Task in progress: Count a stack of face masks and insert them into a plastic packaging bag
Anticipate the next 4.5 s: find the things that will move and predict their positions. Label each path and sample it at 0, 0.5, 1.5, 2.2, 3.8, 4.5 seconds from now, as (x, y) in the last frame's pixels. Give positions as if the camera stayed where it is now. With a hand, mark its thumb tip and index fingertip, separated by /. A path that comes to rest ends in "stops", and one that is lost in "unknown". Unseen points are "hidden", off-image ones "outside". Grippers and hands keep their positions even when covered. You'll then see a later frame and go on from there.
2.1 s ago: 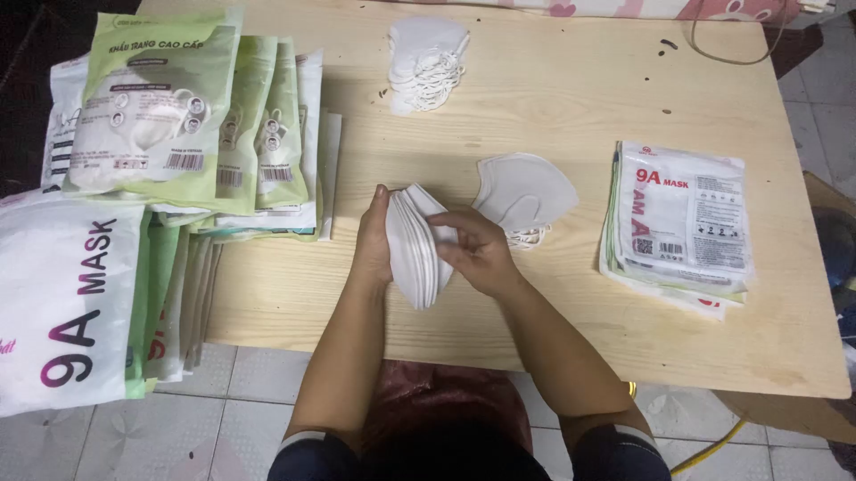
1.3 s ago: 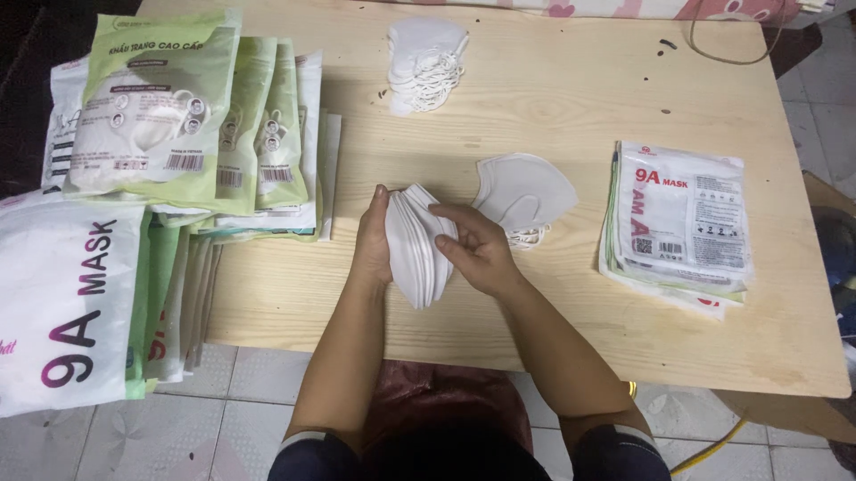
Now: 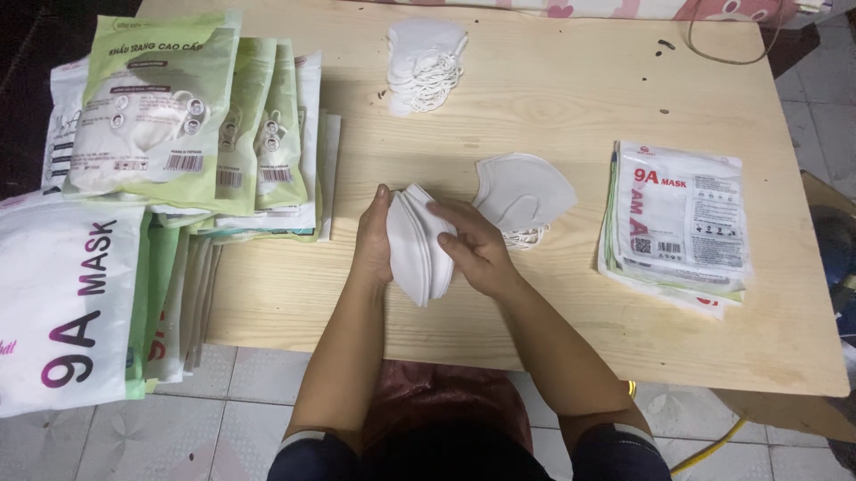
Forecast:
stack of white face masks: (420, 246) (421, 245) (427, 231) (435, 210) (431, 200) (539, 200)
plastic mask bag with red 9A lettering: (679, 210) (679, 210) (679, 210) (679, 210) outside (414, 337)
left hand: (387, 186)/(407, 200) (389, 187)/(407, 200) (391, 189)/(394, 183) (422, 202)/(386, 187) (568, 14)/outside (465, 245)/(476, 223)
right hand: (442, 236)/(433, 207) (440, 238)/(429, 214) (442, 232)/(460, 182) (459, 203)/(467, 176) (454, 196)/(458, 165) (570, 217)/(594, 194)

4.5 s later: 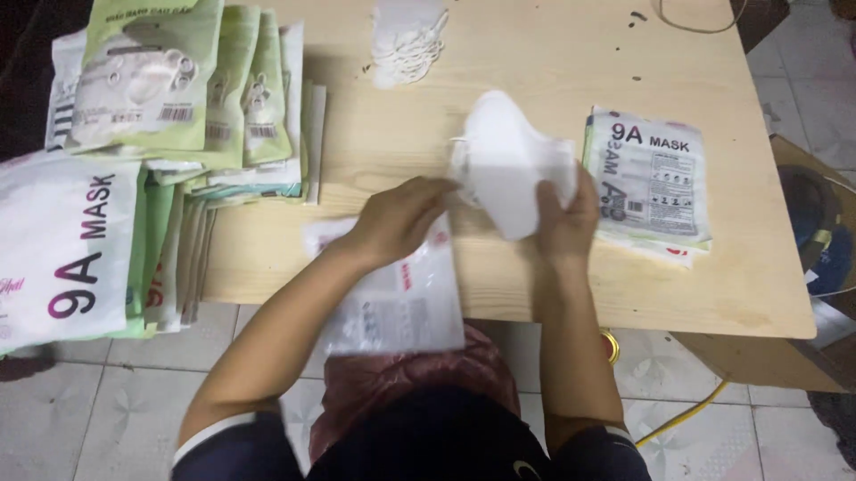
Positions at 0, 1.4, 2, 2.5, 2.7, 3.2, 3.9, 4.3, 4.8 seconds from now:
stack of white face masks: (515, 166) (597, 227) (576, 236) (557, 245) (561, 247) (547, 257) (459, 285) (453, 287) (448, 283)
plastic mask bag with red 9A lettering: (395, 287) (407, 268) (404, 268) (380, 250) (380, 252) (379, 253) (357, 268) (358, 272) (369, 265)
left hand: (442, 203)/(452, 183) (415, 212)/(425, 170) (478, 288)/(449, 232) (418, 289)/(421, 257) (428, 280)/(424, 264) (412, 283)/(411, 264) (401, 269)/(400, 254) (405, 273)/(402, 253) (413, 276)/(411, 252)
right hand: (544, 181)/(567, 157) (618, 251)/(648, 233) (597, 253)/(622, 232) (581, 258)/(602, 236) (584, 260)/(605, 238) (577, 269)/(594, 245) (488, 273)/(485, 244) (482, 275)/(465, 247) (475, 267)/(471, 241)

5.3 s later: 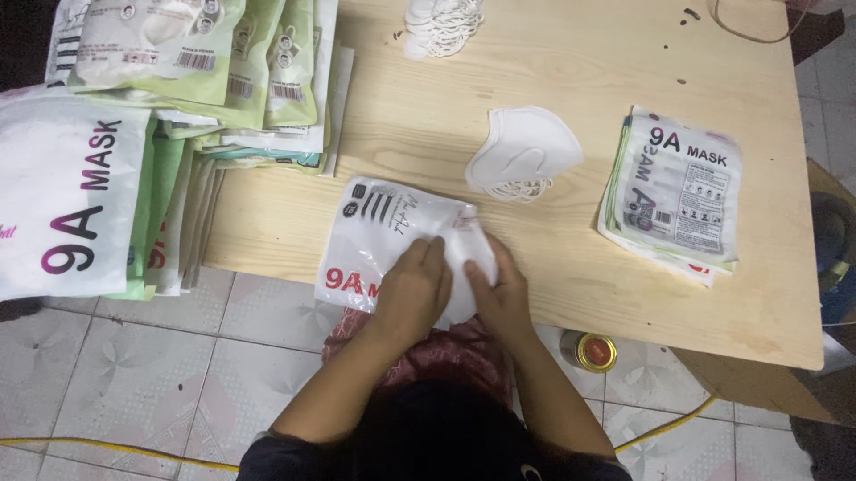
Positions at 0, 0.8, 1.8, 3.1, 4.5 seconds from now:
plastic mask bag with red 9A lettering: (399, 250) (420, 236) (418, 244) (359, 260) (140, 13)
left hand: (442, 260)/(441, 236) (467, 269)/(467, 244) (443, 302)/(458, 283) (366, 337)/(386, 303) (121, 135)/(90, 2)
right hand: (474, 260)/(483, 231) (462, 266)/(465, 261) (494, 253)/(475, 235) (385, 240)/(390, 239) (428, 265)/(418, 255)

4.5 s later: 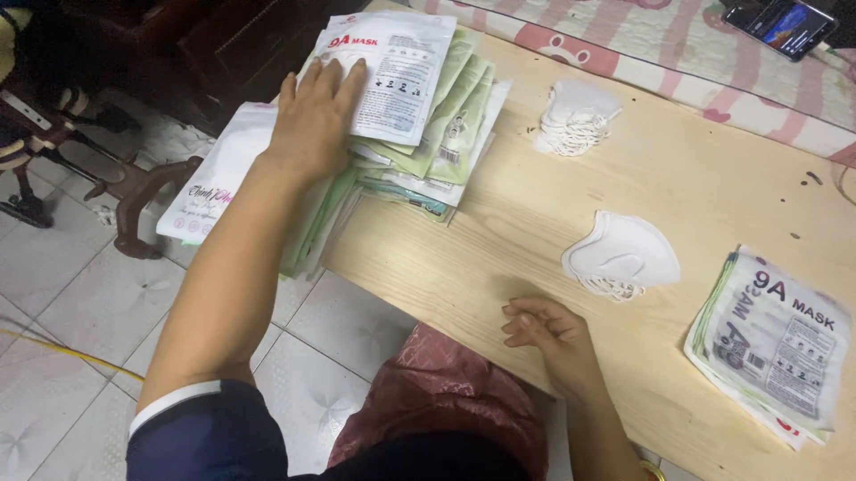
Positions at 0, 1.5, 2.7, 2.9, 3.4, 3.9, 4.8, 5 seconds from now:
white folded face mask: (622, 250) (556, 274) (532, 270) (521, 265) hidden hidden hidden hidden
white folded face mask: hidden (636, 235) (660, 239) (601, 257) (541, 261) (545, 264) stops
left hand: (332, 149)/(359, 63) (535, 226)/(552, 227) (521, 228)/(534, 230) (523, 224)/(536, 228) (527, 226)/(541, 227) (521, 232)/(533, 232) (523, 226)/(531, 238) (531, 222)/(539, 234)
right hand: (521, 320)/(513, 308) (597, 257)/(603, 247) (680, 244)/(710, 236) (613, 249)/(635, 229) (564, 255)/(578, 240) (634, 241)/(671, 226) (647, 249)/(652, 239) (691, 246)/(692, 244)

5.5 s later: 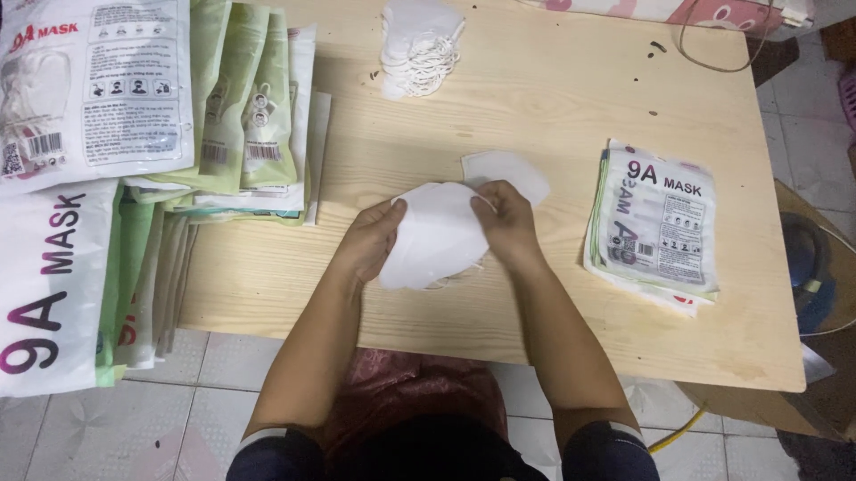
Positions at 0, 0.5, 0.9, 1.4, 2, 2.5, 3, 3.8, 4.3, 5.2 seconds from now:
white folded face mask: (508, 175) (508, 175) (508, 175) (535, 164) (433, 234) (431, 234) (431, 233) hidden hidden hidden
white folded face mask: hidden hidden hidden hidden (497, 179) (497, 179) (497, 181) (437, 231) (430, 234) (427, 233)
right hand: (473, 200)/(476, 189) (505, 178)/(515, 167) (507, 193)/(544, 156) (578, 171)/(586, 169) (463, 208)/(465, 202) (505, 180)/(524, 164) (517, 186)/(536, 161) (476, 204)/(477, 198) (488, 186)/(487, 184) (523, 182)/(525, 177)

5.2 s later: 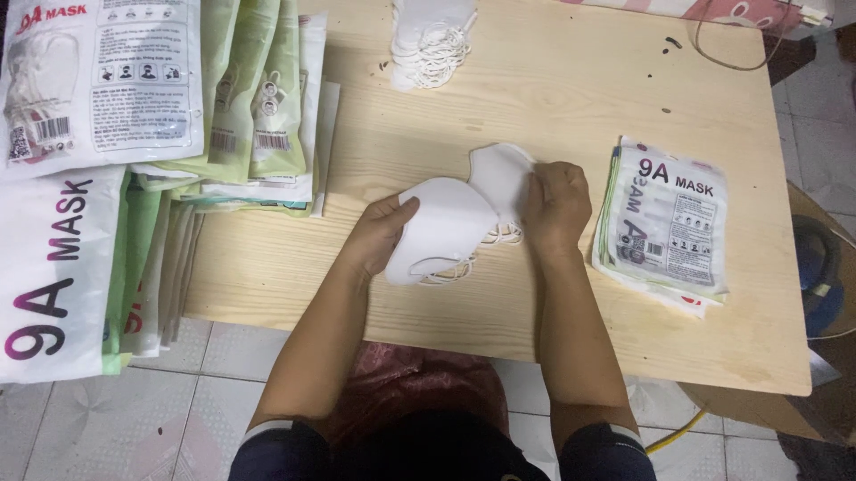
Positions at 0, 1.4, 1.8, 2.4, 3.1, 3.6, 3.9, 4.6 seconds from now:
white folded face mask: (503, 178) (439, 230) (442, 230) (443, 230) hidden hidden hidden hidden
white folded face mask: hidden (502, 174) (502, 174) (538, 163) (440, 225) (438, 226) (437, 226) (421, 235)
white folded face mask: hidden hidden hidden hidden (507, 178) (507, 178) (507, 178) (487, 196)
right hand: (534, 179)/(536, 174) (505, 183)/(505, 179) (510, 197)/(548, 156) (555, 172)/(570, 161) (462, 220)/(480, 178) (515, 182)/(536, 160) (516, 191)/(550, 157) (506, 186)/(520, 181)

